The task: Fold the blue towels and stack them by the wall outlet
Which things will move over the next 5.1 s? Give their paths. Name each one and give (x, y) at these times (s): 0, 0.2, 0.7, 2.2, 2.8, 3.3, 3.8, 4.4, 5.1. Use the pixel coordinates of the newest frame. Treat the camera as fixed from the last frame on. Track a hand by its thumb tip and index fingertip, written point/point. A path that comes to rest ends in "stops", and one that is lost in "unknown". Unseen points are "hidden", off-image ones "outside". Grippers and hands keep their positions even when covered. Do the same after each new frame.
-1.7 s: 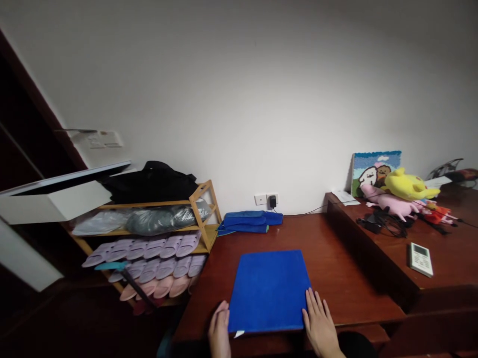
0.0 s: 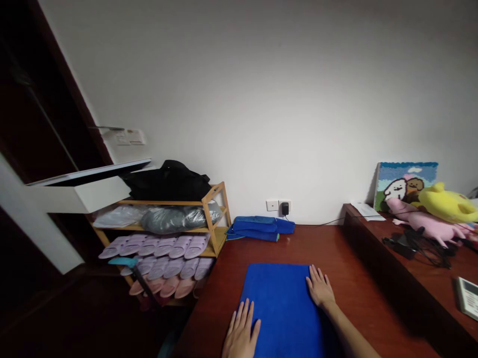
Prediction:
left hand: (258, 322)/(253, 301) (257, 322)/(253, 301) (306, 284)/(305, 269) (275, 277)/(273, 265) (244, 279)/(246, 274) (248, 280)/(248, 273) (247, 278)/(247, 270) (296, 293)/(295, 276) (238, 288)/(238, 278)

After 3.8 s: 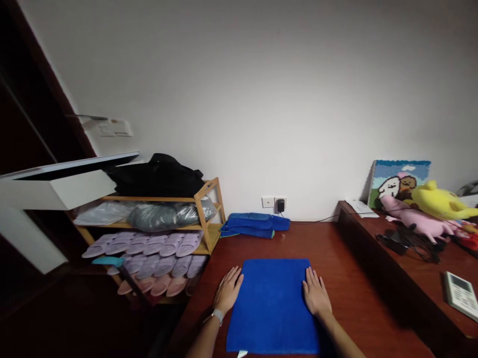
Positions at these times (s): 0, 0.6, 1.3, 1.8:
left hand: (241, 276)/(241, 268) (291, 290)/(290, 273) (232, 287)/(232, 277) (230, 285)/(232, 278)
right hand: (304, 281)/(308, 269) (304, 283)/(306, 270) (304, 282)/(308, 270) (307, 300)/(311, 285)

